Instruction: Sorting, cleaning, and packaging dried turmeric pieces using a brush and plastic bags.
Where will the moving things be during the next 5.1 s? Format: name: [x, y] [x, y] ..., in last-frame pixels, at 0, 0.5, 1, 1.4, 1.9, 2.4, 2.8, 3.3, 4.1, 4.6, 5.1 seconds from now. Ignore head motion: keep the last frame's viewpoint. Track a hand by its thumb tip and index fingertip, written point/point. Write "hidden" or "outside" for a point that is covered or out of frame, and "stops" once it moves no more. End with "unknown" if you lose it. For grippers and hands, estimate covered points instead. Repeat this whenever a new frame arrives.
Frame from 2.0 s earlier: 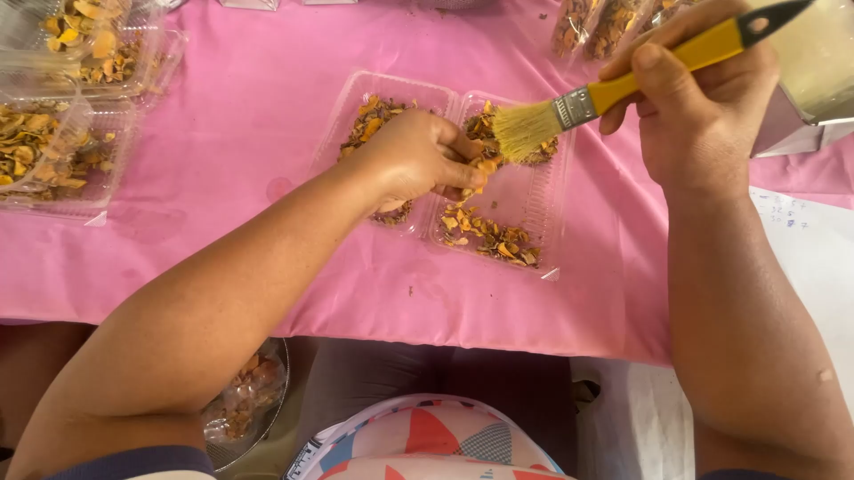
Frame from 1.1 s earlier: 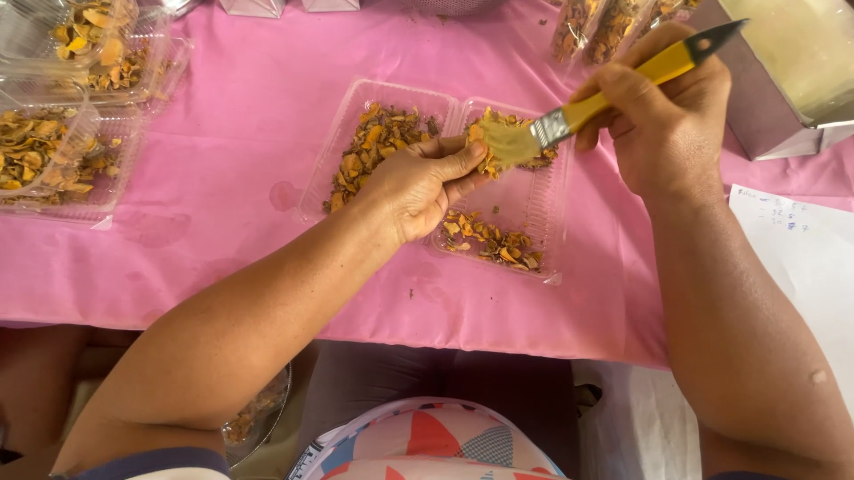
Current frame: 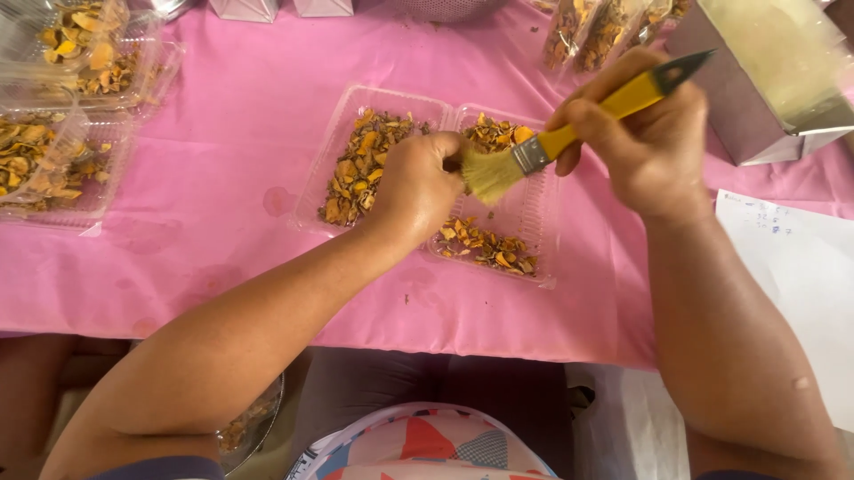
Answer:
yellow-handled paintbrush: [584, 127] [644, 73] [601, 100] [687, 58] [674, 62] [671, 60] [593, 125] [559, 141] [558, 142] stops
pinch of dried turmeric pieces: [462, 163] [482, 177] [475, 130] hidden hidden hidden hidden hidden hidden hidden hidden
left hand: [466, 179]/[479, 172] [488, 188]/[489, 161] [485, 141]/[475, 115] [543, 140]/[535, 149] [515, 152]/[526, 167] [508, 147]/[526, 152] [468, 219]/[473, 223] [473, 243]/[491, 260] [459, 236]/[504, 267] [427, 227]/[500, 252] [495, 254]/[483, 233]
right hand: [568, 103]/[577, 110] [642, 43]/[656, 48] [597, 73]/[607, 86] [703, 25]/[694, 43] [689, 24]/[718, 61] [695, 26]/[725, 60] [580, 93]/[586, 112] [540, 132]/[557, 132] [539, 131]/[549, 131] stops

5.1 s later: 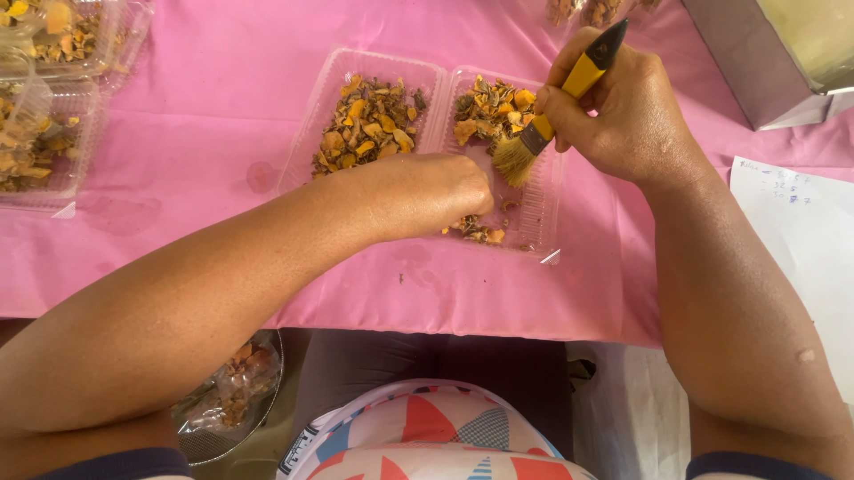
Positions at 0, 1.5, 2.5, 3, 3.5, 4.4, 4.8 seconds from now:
yellow-handled paintbrush: [560, 104] [638, 49] [631, 55] [695, 16] [687, 19] [593, 96] [592, 99]
pinch of dried turmeric pieces: hidden [479, 146] [477, 123] [507, 61] hidden hidden hidden
left hand: [497, 230]/[484, 207] [487, 157]/[488, 143] [487, 137]/[487, 121] [520, 79]/[521, 64] [483, 134]/[496, 111] [488, 202]/[504, 215] [489, 227]/[486, 241]
right hand: [540, 93]/[554, 93] [633, 15]/[654, 18] [628, 16]/[641, 26] outside/[708, 5] outside/[695, 7] [585, 80]/[592, 89] [587, 85]/[589, 89]

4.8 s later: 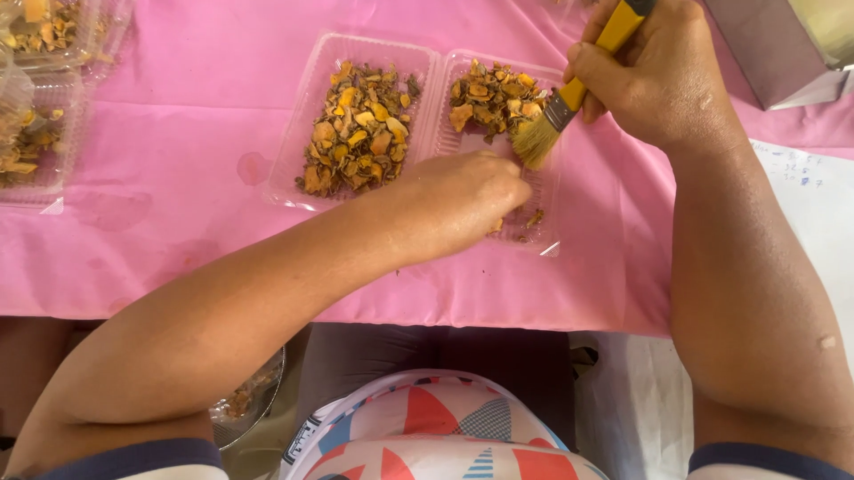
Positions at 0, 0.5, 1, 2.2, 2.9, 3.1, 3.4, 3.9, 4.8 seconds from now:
yellow-handled paintbrush: [587, 75] [582, 77] [576, 78] [577, 78] [576, 73] [576, 74] [577, 74] [613, 42] outside
pinch of dried turmeric pieces: hidden hidden hidden [465, 210] [459, 220] [457, 224] [457, 221] [465, 168] [481, 78]
left hand: [482, 212]/[479, 227] [490, 225]/[488, 245] [401, 195]/[475, 226] [416, 187]/[454, 204] [447, 222]/[503, 234] [428, 223]/[437, 203] [399, 205]/[428, 211] [468, 183]/[491, 173] [488, 95]/[490, 69]
right hand: [582, 59]/[584, 63] [579, 61]/[577, 64] [573, 61]/[576, 67] [575, 61]/[576, 67] [571, 62]/[576, 58] [573, 62]/[574, 60] [575, 60]/[573, 62] outside/[608, 35] outside

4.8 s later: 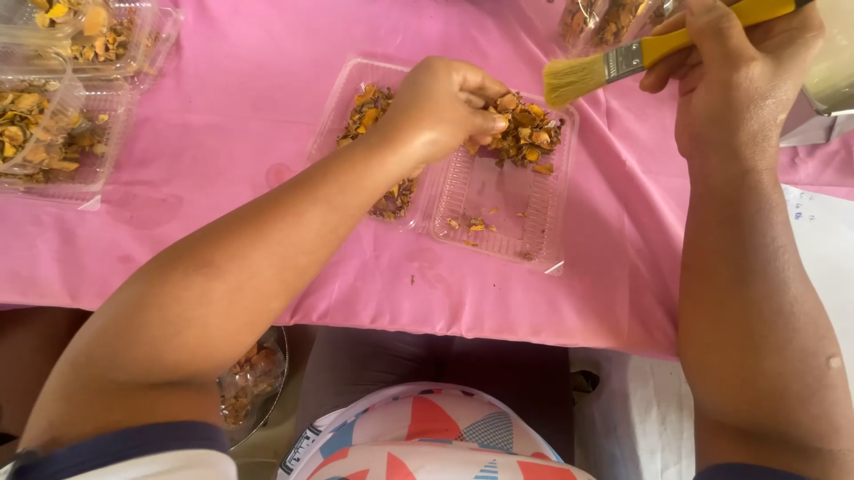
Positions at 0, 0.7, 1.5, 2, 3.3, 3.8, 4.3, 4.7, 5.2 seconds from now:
yellow-handled paintbrush: [674, 41] [657, 58] [545, 145] [578, 126] [658, 77] [613, 101] [578, 86] [614, 88] [667, 72]
open clear clamshell container of turmeric: [439, 163] [439, 163] [442, 164] [444, 170] [461, 187] [474, 185] [487, 192] [492, 191] [521, 206]
left hand: [505, 124]/[508, 102] [438, 106]/[470, 98] [398, 256]/[439, 242] [410, 260]/[443, 254] [337, 147]/[368, 124] [366, 115]/[366, 128] [374, 222]/[367, 223] [414, 162]/[411, 173] [402, 137]/[412, 137]
right hand: [686, 0]/[701, 11] [669, 17]/[645, 45] [521, 136]/[533, 132] [561, 109]/[566, 112] [645, 53]/[649, 57] [599, 83]/[604, 90] [557, 83]/[567, 74] [606, 71]/[610, 73] [665, 46]/[658, 52]

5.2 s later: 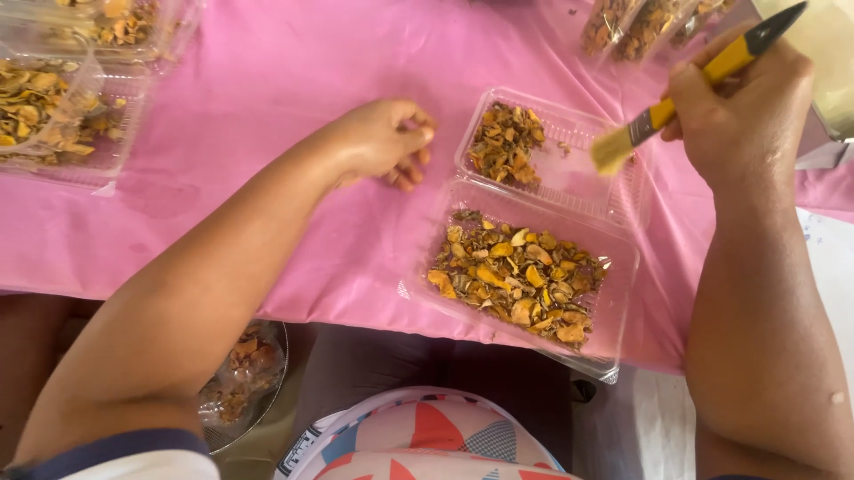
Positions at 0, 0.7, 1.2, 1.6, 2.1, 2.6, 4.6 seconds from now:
yellow-handled paintbrush: [694, 91] [681, 163] [650, 195] [580, 102] [579, 99] [494, 158] [600, 210]
open clear clamshell container of turmeric: [540, 213] [540, 213] [541, 207] [531, 189] [558, 178] [554, 176] [555, 169]
left hand: [426, 140]/[434, 139] [397, 102]/[430, 98] [442, 129]/[431, 121] [396, 142]/[395, 137] [432, 164]/[432, 153] [429, 162]/[428, 155] [570, 161]/[597, 33]
right hand: [693, 65]/[686, 70] [672, 170]/[654, 169] [647, 236]/[616, 209] [583, 131]/[567, 136] [582, 126]/[560, 121] [499, 169]/[476, 164] outside

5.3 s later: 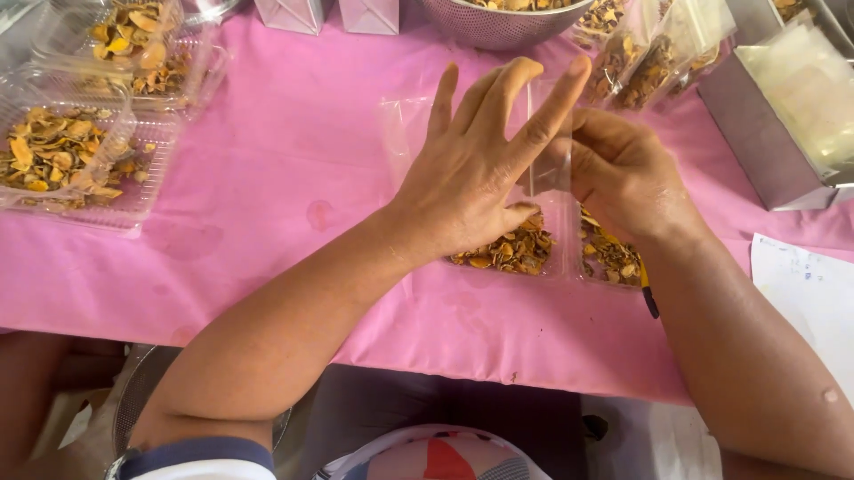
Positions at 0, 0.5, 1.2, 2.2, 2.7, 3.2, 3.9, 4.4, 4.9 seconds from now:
small clear plastic bag: [478, 140] [490, 153] [510, 151] [505, 157] [454, 157] [403, 154] [424, 169] [427, 172] [466, 170]
pinch of dried turmeric pieces: hidden hidden hidden hidden hidden hidden [519, 222] [519, 170] [497, 169]
left hand: [538, 216]/[570, 74] [547, 214]/[573, 70] [548, 185]/[628, 181] [539, 241]/[564, 100] [515, 211]/[530, 107] [425, 191]/[478, 108] [456, 223]/[488, 101] [457, 220]/[482, 124] [518, 218]/[502, 79]
right hand: [560, 145]/[532, 143] [582, 155]/[538, 138] [524, 171]/[518, 123] [533, 165]/[524, 141] [501, 181]/[492, 153] [536, 257]/[496, 215] [524, 233]/[517, 228] [517, 175]/[513, 155] [503, 148]/[498, 133]

